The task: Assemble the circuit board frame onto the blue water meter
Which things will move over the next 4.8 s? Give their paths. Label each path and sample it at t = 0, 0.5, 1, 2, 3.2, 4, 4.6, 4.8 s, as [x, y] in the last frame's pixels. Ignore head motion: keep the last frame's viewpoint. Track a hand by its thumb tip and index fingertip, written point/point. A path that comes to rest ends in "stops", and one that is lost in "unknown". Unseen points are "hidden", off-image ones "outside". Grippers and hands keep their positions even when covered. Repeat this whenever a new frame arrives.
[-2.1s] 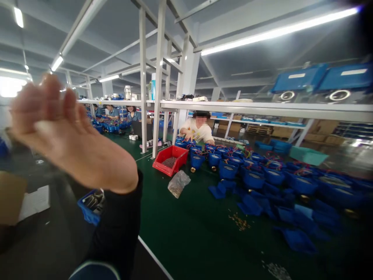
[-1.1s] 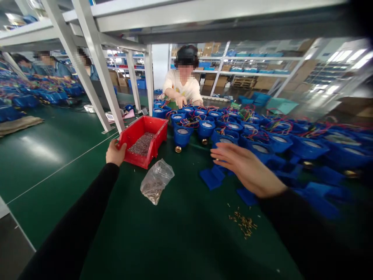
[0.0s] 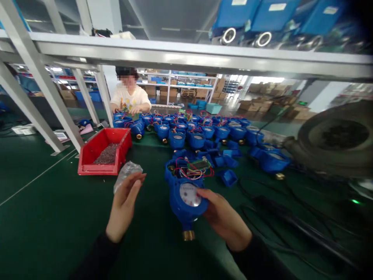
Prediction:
blue water meter: [188, 199] [198, 246] [193, 240] stops
blue plastic circuit board frame: [229, 178] [229, 178] [231, 167] [228, 168] [213, 181] [194, 167] [190, 171] [190, 172]
green circuit board with display: [200, 165] [203, 201] [203, 201] [203, 201] [204, 196] [188, 179] stops
left hand: [138, 183]/[140, 175] [180, 196]/[183, 193] [165, 182]/[167, 177] [187, 194]/[190, 195] [199, 210]/[202, 214] [186, 185]/[189, 187] [188, 185]/[179, 192] [189, 186]/[179, 193]
right hand: [196, 189]/[193, 194] [235, 204]/[234, 190] [227, 173]/[235, 163] [236, 161]/[237, 155] [216, 193]/[224, 177] [210, 169]/[205, 159] [200, 180]/[197, 167] [198, 184]/[197, 168]

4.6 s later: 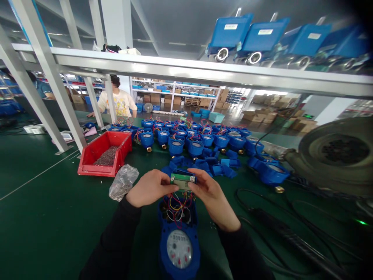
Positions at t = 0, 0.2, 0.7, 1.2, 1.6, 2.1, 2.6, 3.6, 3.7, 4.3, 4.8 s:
left hand: [179, 187]/[171, 194] [179, 189]/[170, 195] [180, 188]/[177, 189] [181, 188]/[181, 180] [181, 189]/[180, 183] [180, 187]/[180, 181] [179, 187]/[179, 180] [180, 187]/[181, 184] [181, 187]/[181, 185] [180, 189]/[180, 186] [178, 187]/[178, 183]
right hand: [190, 184]/[189, 171] [188, 187]/[189, 172] [188, 188]/[189, 173] [190, 185]/[191, 172] [187, 190]/[188, 173] [186, 188]/[187, 173] [190, 185]/[190, 169] [185, 188]/[186, 185] [186, 190]/[186, 186] [186, 191]/[185, 186] [184, 189]/[183, 187]

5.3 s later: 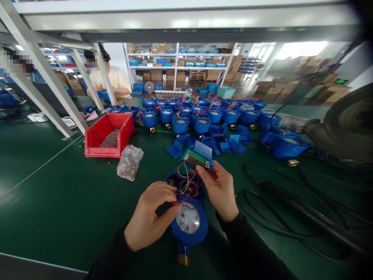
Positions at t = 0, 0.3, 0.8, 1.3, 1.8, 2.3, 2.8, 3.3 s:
blue plastic circuit board frame: [202, 153] [201, 153] [206, 155] [202, 155] [188, 157] [182, 156] [180, 157] [179, 157]
green circuit board with display: [197, 161] [195, 162] [199, 163] [196, 165] [187, 162] [183, 162] [181, 162] [180, 163]
black electric screwdriver: [300, 208] [300, 208] [300, 208] [300, 208] [300, 208] [317, 212] outside [320, 191]
left hand: [180, 208]/[180, 207] [177, 186]/[174, 179] [175, 164]/[178, 172] [191, 177]/[188, 193] [188, 165]/[189, 162] [182, 162]/[181, 162] unknown
right hand: [197, 167]/[197, 163] [195, 168]/[195, 162] [199, 170]/[199, 164] [198, 171]/[197, 167] [192, 168]/[193, 160] [315, 218]/[305, 195] outside [306, 178]/[299, 174]

